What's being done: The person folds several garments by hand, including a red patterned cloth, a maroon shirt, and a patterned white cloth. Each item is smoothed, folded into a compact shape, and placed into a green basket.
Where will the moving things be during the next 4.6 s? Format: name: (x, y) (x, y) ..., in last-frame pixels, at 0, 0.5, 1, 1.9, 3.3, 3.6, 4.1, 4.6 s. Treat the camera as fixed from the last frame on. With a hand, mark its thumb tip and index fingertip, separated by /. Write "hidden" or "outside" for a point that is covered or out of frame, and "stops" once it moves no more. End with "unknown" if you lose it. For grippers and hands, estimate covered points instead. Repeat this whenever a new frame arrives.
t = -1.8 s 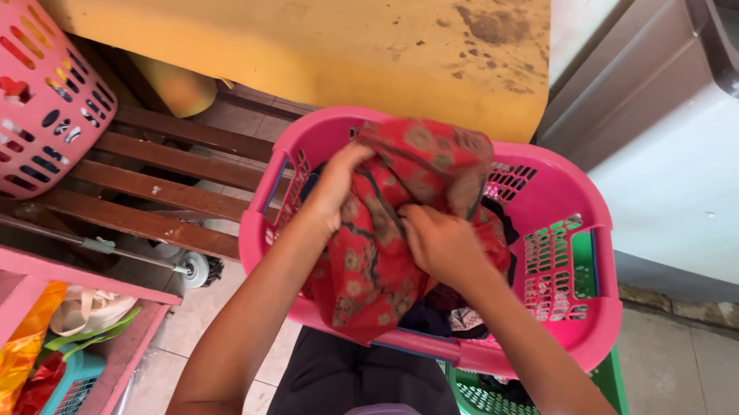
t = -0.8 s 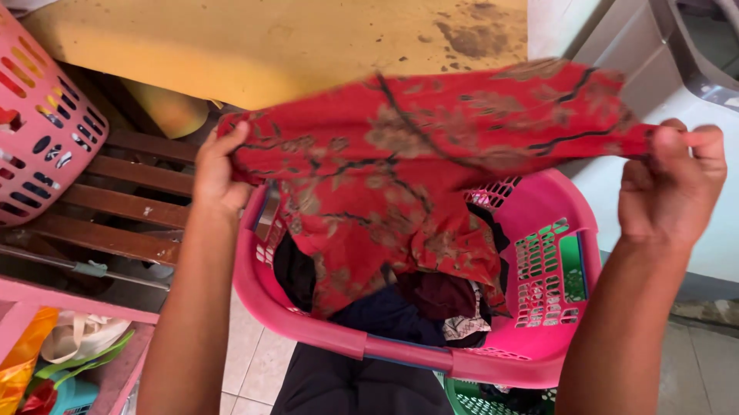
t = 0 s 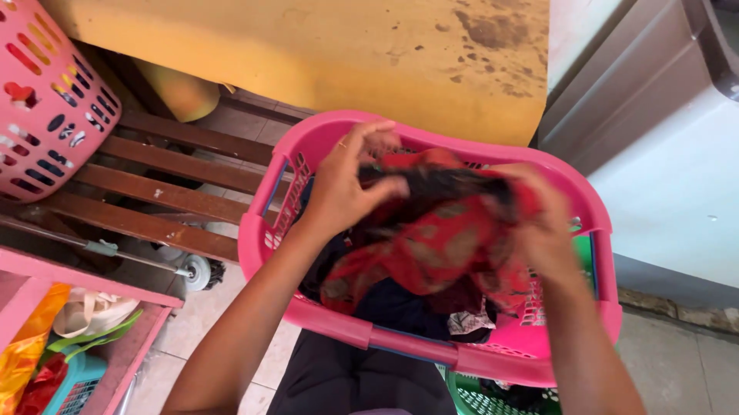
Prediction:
red floral patterned garment: (430, 236) (441, 171) (377, 223) (411, 217) (404, 215) (400, 230) (375, 241) (380, 244)
left hand: (403, 195)/(395, 150) (259, 78)/(267, 49) (351, 125)/(358, 103) (369, 145)/(372, 114) (389, 172)/(351, 149) (425, 199)/(423, 183) (400, 199)/(410, 189) (355, 228)/(336, 216)
right hand: (506, 190)/(492, 171) (709, 144)/(702, 128) (440, 187)/(456, 158) (499, 90)/(503, 89) (514, 175)/(516, 159) (473, 183)/(473, 168) (436, 221)/(429, 198) unknown

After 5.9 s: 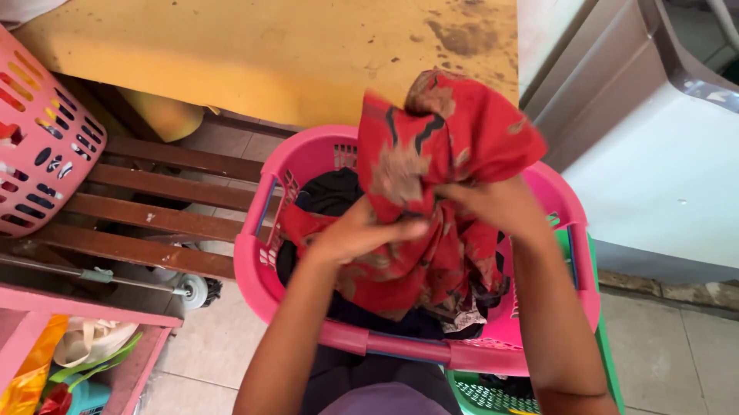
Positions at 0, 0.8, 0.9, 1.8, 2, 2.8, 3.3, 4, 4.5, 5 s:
red floral patterned garment: (421, 196) (365, 207) (353, 207) (398, 243) (400, 236) (493, 232) (410, 230) (421, 194) (435, 207) (427, 222)
left hand: (399, 210)/(398, 177) (265, 119)/(275, 105) (245, 116)/(252, 106) (367, 206)/(333, 168) (382, 231)/(359, 195) (416, 242)/(420, 215) (394, 168)/(375, 129) (432, 277)/(431, 176) (434, 148)/(462, 153) (435, 175)/(456, 155)
right hand: (450, 184)/(459, 150) (395, 228)/(414, 218) (376, 228)/(400, 223) (438, 218)/(447, 182) (403, 274)/(395, 227) (596, 172)/(653, 179) (508, 172)/(503, 159) (560, 213)/(531, 190) (449, 236)/(452, 227) (417, 224)/(416, 195)

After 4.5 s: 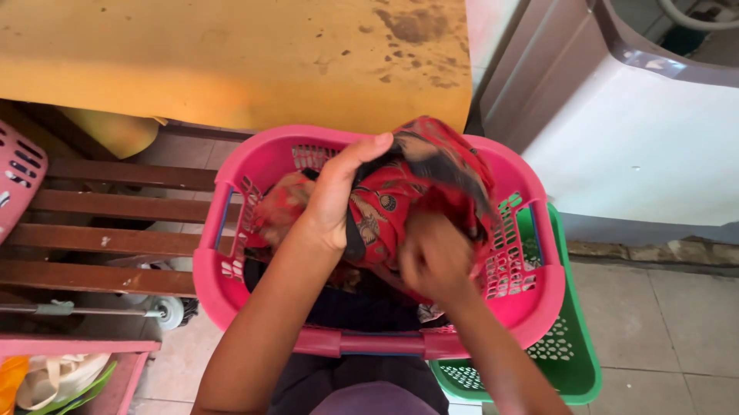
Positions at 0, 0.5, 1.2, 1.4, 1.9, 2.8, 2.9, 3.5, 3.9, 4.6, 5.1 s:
red floral patterned garment: (393, 202) (389, 216) (470, 177) (430, 191) (433, 187) (386, 201) (398, 196) (537, 190) (521, 222) (566, 215) (625, 249)
left hand: (383, 141)/(414, 144) (388, 169)/(409, 146) (357, 195)/(360, 173) (360, 174)/(367, 143) (323, 164)/(331, 128) (356, 163)/(358, 129) (338, 152)/(332, 118) (473, 239)/(464, 169) (515, 213)/(513, 171) (508, 240)/(504, 214) (508, 285)/(492, 237)
right hand: (411, 229)/(414, 221) (381, 218)/(379, 188) (683, 122)/(675, 115) (493, 168)/(543, 106) (552, 146)/(552, 144) (422, 184)/(413, 150) (452, 165)/(452, 140) (704, 119)/(716, 108) (520, 243)/(574, 184) (516, 267)/(554, 244) (589, 281)/(632, 288)

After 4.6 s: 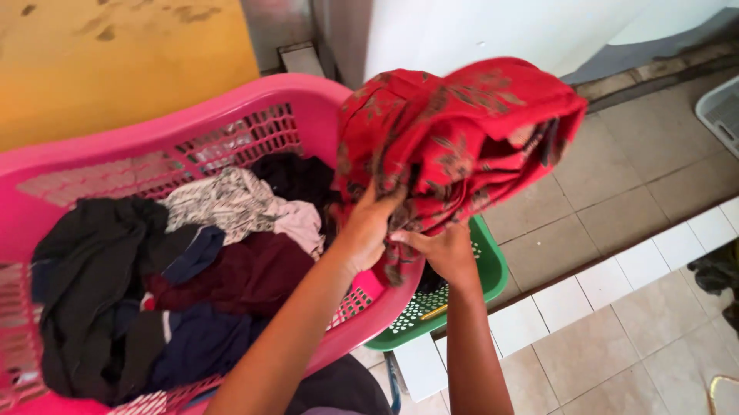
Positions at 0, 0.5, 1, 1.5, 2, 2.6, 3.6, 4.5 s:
red floral patterned garment: (445, 150) (517, 165) (410, 343) (410, 343) (410, 343) (410, 343) (410, 343) hidden
maroon garment: (237, 277) (237, 277) (237, 277) (237, 277) (247, 267) (101, 271) (160, 307) (234, 274)
left hand: (397, 192)/(389, 158) (412, 242)/(380, 194) (358, 248)/(328, 201) (222, 284)/(185, 244) (201, 319)/(156, 278) (63, 262)/(31, 243) (176, 229)/(124, 197) (196, 228)/(210, 201)
right hand: (414, 222)/(447, 178) (495, 196)/(535, 192) (484, 202)/(495, 177) (341, 236)/(329, 204) (281, 259)/(257, 235) (238, 65)/(231, 51) (208, 224)/(200, 203) (257, 243)/(227, 214)

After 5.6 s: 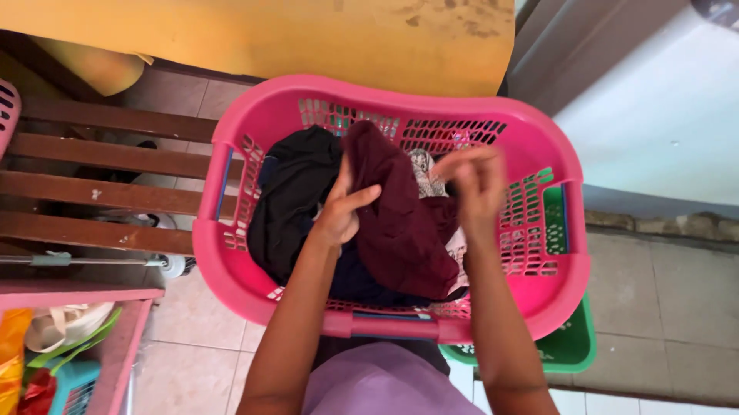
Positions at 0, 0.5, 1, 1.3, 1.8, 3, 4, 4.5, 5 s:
maroon garment: (398, 219) (411, 224) (431, 193) (372, 221) (396, 220) (427, 199) (355, 158) (435, 207) (440, 194)
left hand: (381, 194)/(369, 145) (406, 203)/(376, 154) (365, 185)/(365, 159) (367, 184)/(352, 156) (351, 200)/(365, 159) (373, 142)/(409, 128) (351, 99)/(355, 64) (441, 186)/(431, 176) (420, 121)/(414, 129)
right hand: (444, 171)/(449, 165) (459, 165)/(454, 175) (506, 141)/(539, 121) (400, 180)/(402, 170) (423, 174)/(439, 154) (462, 178)/(460, 139) (422, 178)/(425, 169) (525, 154)/(507, 140) (540, 145)/(535, 144)

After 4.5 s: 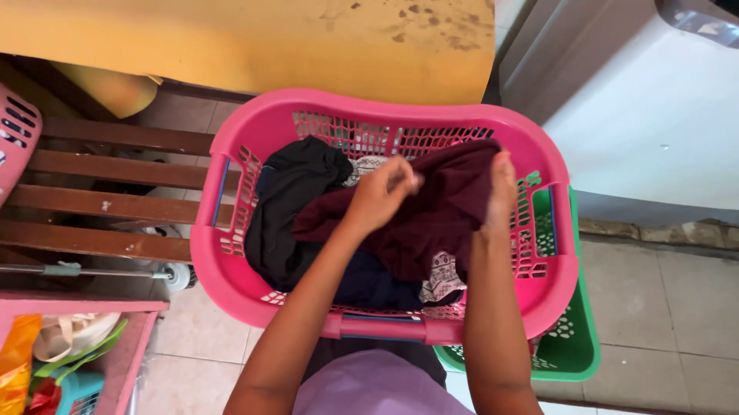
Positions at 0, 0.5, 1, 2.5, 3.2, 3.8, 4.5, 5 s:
maroon garment: (421, 207) (423, 193) (419, 196) (380, 209) (350, 196) (402, 172) (367, 207) (385, 193)
left hand: (424, 186)/(415, 178) (399, 124)/(395, 133) (373, 159)/(379, 122) (352, 196)/(331, 145) (347, 159)/(342, 129) (295, 151)/(271, 133) (348, 161)/(356, 147) (301, 166)/(296, 147)
right hand: (505, 154)/(489, 143) (514, 144)/(512, 143) (494, 166)/(476, 134) (422, 177)/(418, 169) (371, 196)/(379, 201) (432, 111)/(433, 139) (410, 184)/(424, 178) (428, 156)/(423, 140)

